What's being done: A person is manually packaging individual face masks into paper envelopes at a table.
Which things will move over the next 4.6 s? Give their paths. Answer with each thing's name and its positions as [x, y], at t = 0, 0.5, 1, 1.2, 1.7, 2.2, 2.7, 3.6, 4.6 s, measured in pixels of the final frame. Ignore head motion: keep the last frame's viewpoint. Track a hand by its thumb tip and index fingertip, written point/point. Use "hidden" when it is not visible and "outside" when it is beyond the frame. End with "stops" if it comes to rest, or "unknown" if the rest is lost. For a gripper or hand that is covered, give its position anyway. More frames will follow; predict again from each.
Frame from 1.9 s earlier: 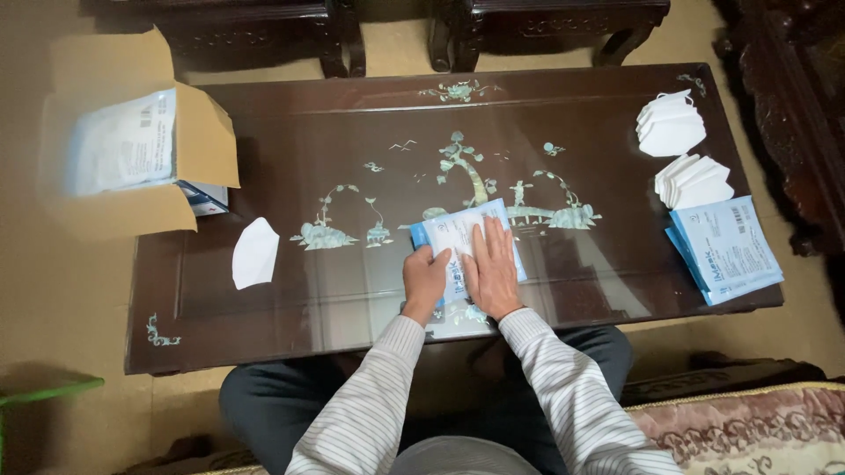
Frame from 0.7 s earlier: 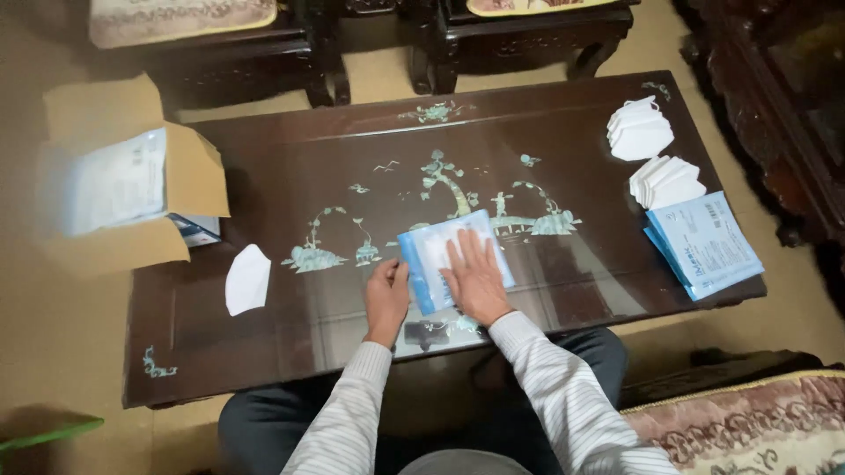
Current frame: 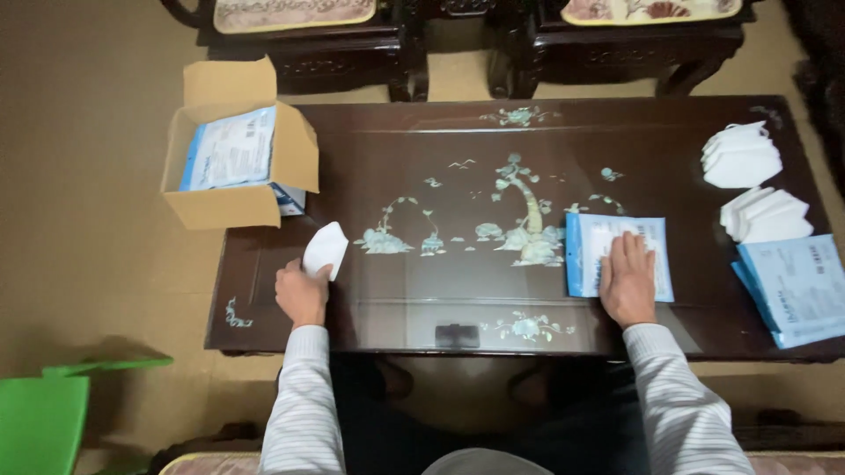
blue and white mask pouch: [618, 257] [617, 260] [617, 260] [617, 260] [617, 260] [617, 260] [618, 258] [541, 264] [508, 273]
white folded face mask: [325, 251] [367, 247] [477, 254] [474, 249] [470, 246] [472, 275] [471, 268] [496, 280] hidden
left hand: [330, 268]/[297, 263] [360, 263]/[352, 261] [457, 252]/[455, 257] [470, 262]/[468, 265] [468, 265]/[468, 265] [443, 249]/[461, 251] [472, 258]/[467, 258] [494, 275]/[488, 273] [510, 264]/[483, 264]
right hand: [604, 257]/[616, 235] [568, 261]/[589, 236] [477, 261]/[478, 264] [475, 260]/[476, 265] [479, 267]/[478, 265] [486, 268]/[488, 260] [570, 252]/[587, 239] [526, 276]/[530, 276] [511, 275]/[525, 245]

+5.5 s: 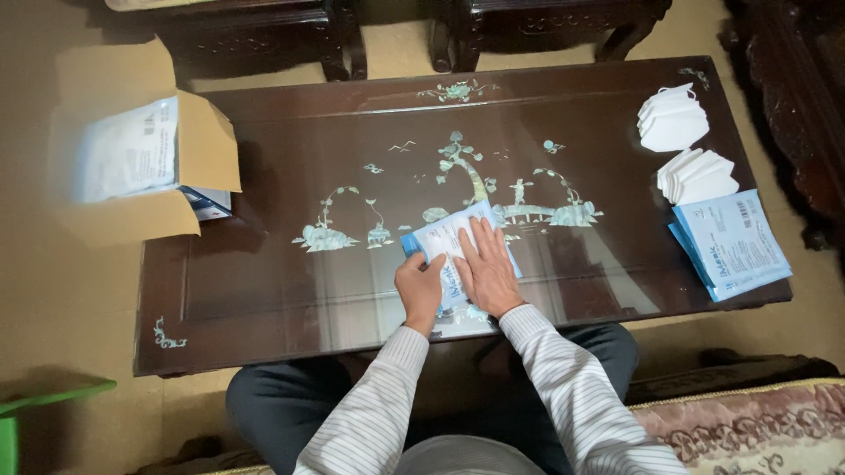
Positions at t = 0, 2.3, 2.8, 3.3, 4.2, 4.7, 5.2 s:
blue and white mask pouch: [461, 255] [125, 141] stops
stack of white face masks: [697, 177] [697, 177] [697, 177] [697, 177] [642, 192] [631, 196] [469, 224]
left hand: [442, 259]/[433, 274] [306, 276]/[300, 268] [335, 283]/[332, 275] [335, 275]/[331, 271] [332, 274]/[328, 272] [330, 276]/[326, 273] [455, 228]/[432, 214]

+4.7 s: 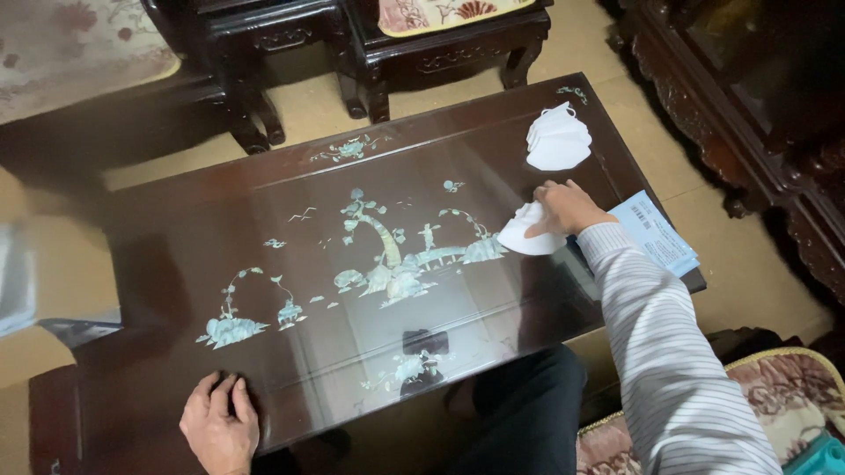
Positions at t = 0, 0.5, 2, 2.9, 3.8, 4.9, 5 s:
stack of white face masks: [531, 230] [375, 291] [148, 375] stops
white folded face mask: hidden hidden [197, 340] [337, 306] [340, 331] [352, 338] [352, 338]
blue and white mask pouch: [647, 235] [647, 235] [647, 235] [647, 235] [647, 235] [453, 270] [453, 269]
left hand: [236, 380]/[231, 378] [342, 314]/[326, 297] [198, 360]/[191, 359] [337, 323]/[341, 318] [333, 324]/[330, 320] [347, 330]/[345, 326] [347, 330]/[345, 326]
right hand: [526, 236]/[534, 203] [365, 278]/[369, 285] [403, 301]/[414, 278] [352, 317]/[352, 314] [430, 296]/[441, 280] [430, 295]/[440, 289] [421, 302]/[430, 283]

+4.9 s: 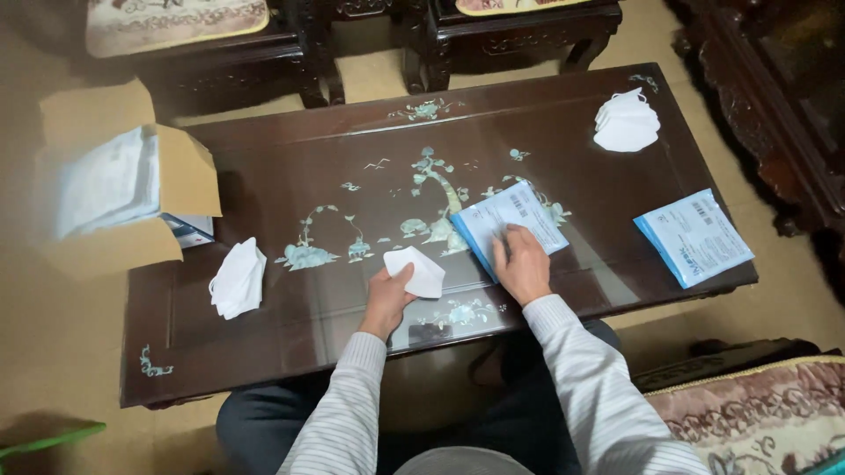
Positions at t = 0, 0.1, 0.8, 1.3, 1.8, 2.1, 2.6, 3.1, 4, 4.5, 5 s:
white folded face mask: [416, 272] [416, 272] [430, 274] [393, 277] hidden hidden hidden hidden hidden hidden hidden
blue and white mask pouch: [510, 228] [510, 228] [476, 238] [430, 265] [426, 257] [426, 256] [426, 255] [436, 258] [530, 225] [520, 221] [522, 220]
white folded face mask: hidden hidden hidden hidden hidden hidden hidden hidden [236, 273] [233, 267] [395, 237]
left hand: [415, 262]/[408, 263] [415, 262]/[408, 262] [429, 261]/[427, 262] [394, 254]/[398, 258] [424, 254]/[411, 254] [415, 260]/[406, 259] [412, 259]/[403, 261] [373, 268]/[364, 262] [235, 281]/[211, 276] [235, 283]/[215, 278] [383, 248]/[381, 249]
right hand: [492, 242]/[501, 239] [482, 249]/[492, 234] [457, 269]/[458, 263] [423, 270]/[430, 258] [429, 264]/[433, 236] [424, 267]/[427, 238] [421, 269]/[425, 240] [422, 266]/[434, 239] [514, 230]/[527, 212] [507, 225]/[529, 203] [401, 250]/[400, 251]

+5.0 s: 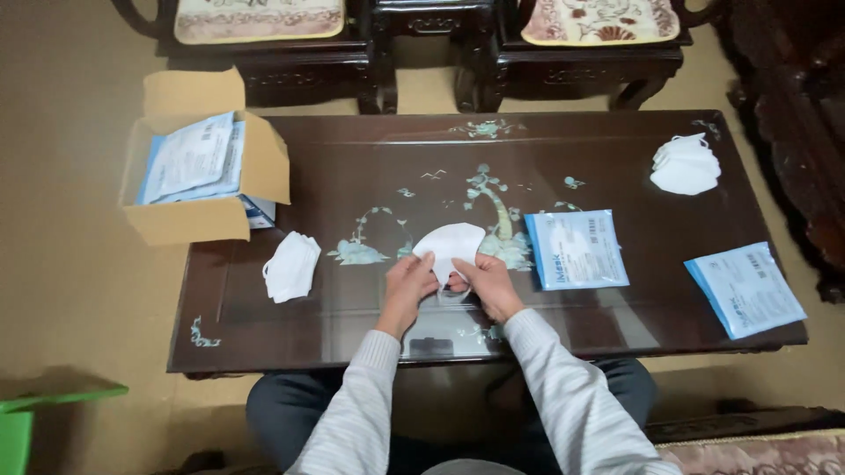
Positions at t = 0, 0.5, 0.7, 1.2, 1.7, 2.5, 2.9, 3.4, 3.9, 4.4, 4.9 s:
blue and white mask pouch: [577, 249] [577, 249] [577, 249] [577, 249] [577, 248] [515, 253] [488, 274] stops
white folded face mask: [449, 247] [448, 245] [448, 256] [444, 265] [448, 270] [473, 285] [453, 283] hidden hidden hidden hidden
left hand: [438, 256]/[433, 257] [445, 264]/[442, 264] [442, 272]/[443, 264] [437, 255]/[437, 253] [443, 261]/[437, 259] [466, 275]/[463, 273] [452, 275]/[448, 271] [488, 265]/[465, 263] [479, 270]/[470, 273] [474, 276]/[469, 281] [458, 268]/[440, 265]
right hand: [453, 260]/[451, 262] [457, 264]/[457, 263] [463, 267]/[459, 264] [460, 262]/[466, 256] [538, 255]/[556, 240] [504, 271]/[506, 270] [467, 288]/[471, 283] [490, 271]/[500, 244] [487, 275]/[495, 246] [483, 276]/[491, 249] [474, 279]/[485, 252]

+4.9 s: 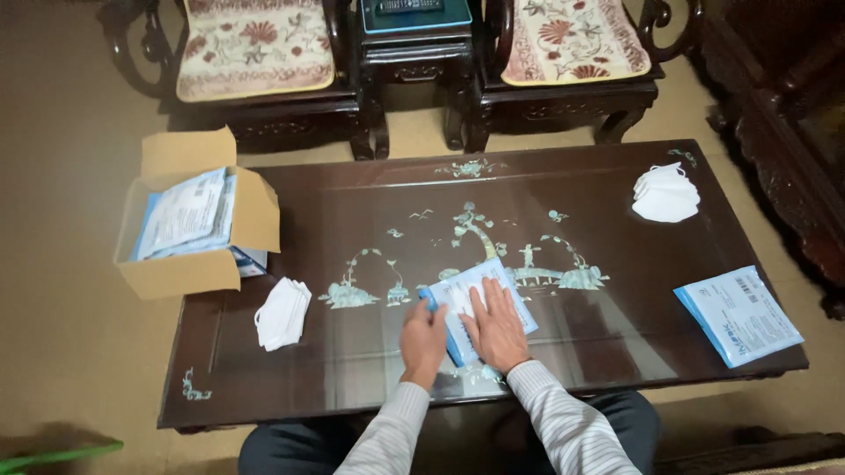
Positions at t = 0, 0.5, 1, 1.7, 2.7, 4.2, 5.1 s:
blue and white mask pouch: [478, 309] [549, 288] [551, 287] [550, 287] [550, 286] [550, 284] [496, 296]
white folded face mask: hidden hidden [283, 307] [284, 298] [436, 282] [436, 308] [456, 318]
left hand: [445, 307]/[428, 304] [423, 315]/[416, 306] [279, 316]/[262, 308] [278, 311]/[276, 310] [432, 294]/[429, 297] [433, 297]/[430, 296] [454, 310]/[452, 310]
right hand: [462, 317]/[472, 289] [528, 291]/[544, 269] [535, 288]/[546, 270] [533, 287]/[546, 269] [439, 294]/[442, 295] [519, 277]/[523, 270] [480, 313]/[483, 312]

